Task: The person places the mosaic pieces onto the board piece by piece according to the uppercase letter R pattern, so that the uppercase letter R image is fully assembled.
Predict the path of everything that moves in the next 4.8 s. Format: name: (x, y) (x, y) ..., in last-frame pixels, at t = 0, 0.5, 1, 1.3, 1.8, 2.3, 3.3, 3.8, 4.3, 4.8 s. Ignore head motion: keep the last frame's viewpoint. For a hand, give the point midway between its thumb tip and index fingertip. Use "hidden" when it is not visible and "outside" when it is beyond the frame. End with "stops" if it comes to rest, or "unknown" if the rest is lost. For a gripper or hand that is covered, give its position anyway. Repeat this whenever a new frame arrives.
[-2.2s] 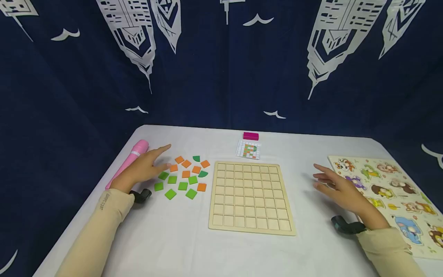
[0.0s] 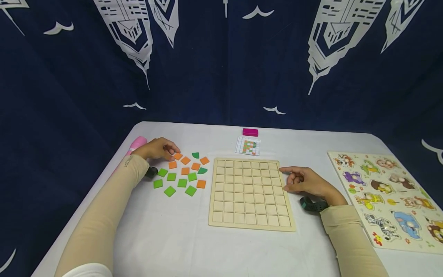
orange square tile: (178, 156) (179, 151) (194, 153) (203, 153) (218, 157) (230, 161) (237, 170) stops
left hand: (181, 157) (182, 152) (198, 153) (207, 155) (222, 158) (234, 162) (241, 171) (241, 173) (241, 171) (226, 165)

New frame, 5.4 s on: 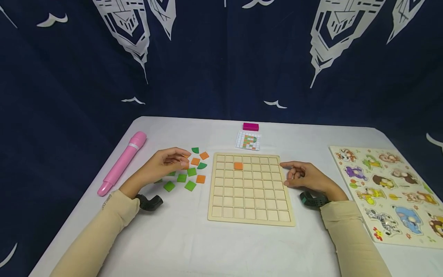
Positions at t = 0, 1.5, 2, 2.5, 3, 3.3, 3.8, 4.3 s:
light green square tile: (157, 178) (157, 178) (158, 177) (172, 171) (191, 170) (202, 169) (222, 161) (238, 158)
left hand: (192, 160) (159, 180) (160, 180) (172, 174) (192, 172) (204, 171) (224, 163) (241, 159)

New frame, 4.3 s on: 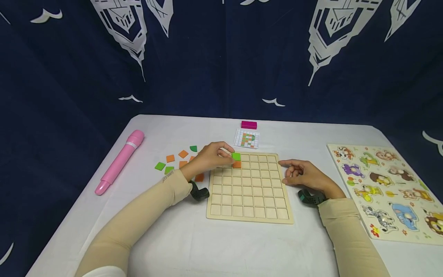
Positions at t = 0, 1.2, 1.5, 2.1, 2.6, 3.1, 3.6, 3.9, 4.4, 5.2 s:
light green square tile: (236, 156) (246, 163) stops
left hand: (239, 158) (249, 165) (248, 166) (245, 160) (213, 150) (184, 145) (179, 144) (176, 148) (174, 157) (173, 156)

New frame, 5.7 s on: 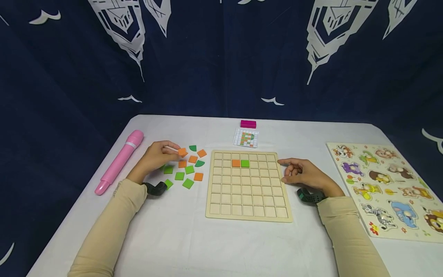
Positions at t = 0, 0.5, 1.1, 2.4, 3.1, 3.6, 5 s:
orange square tile: (183, 152) (203, 153) (226, 151) (254, 163) stops
left hand: (185, 154) (206, 153) (228, 153) (258, 163) (256, 164) (234, 152) (196, 142)

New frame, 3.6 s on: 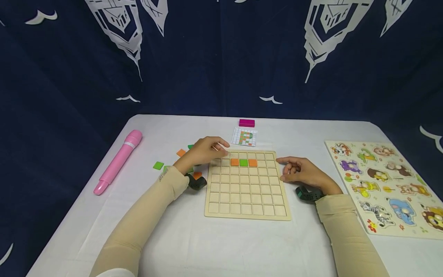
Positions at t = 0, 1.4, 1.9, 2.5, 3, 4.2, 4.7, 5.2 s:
dark green quarter-circle tile: (190, 146) (190, 146) (190, 146) (191, 147) (190, 148) (226, 146) (250, 153) (259, 158)
left hand: (233, 151) (195, 141) (197, 145) (197, 148) (195, 146) (230, 144) (254, 152) (264, 157)

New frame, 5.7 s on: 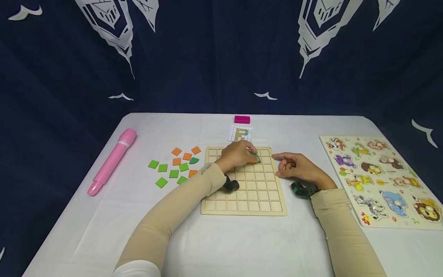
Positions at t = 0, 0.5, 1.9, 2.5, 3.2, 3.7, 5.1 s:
light green square tile: (161, 182) (161, 182) (161, 182) (161, 182) (161, 182) (161, 182) (183, 167)
left hand: (262, 157) (261, 159) (179, 157) (169, 161) (164, 177) (164, 182) (186, 167)

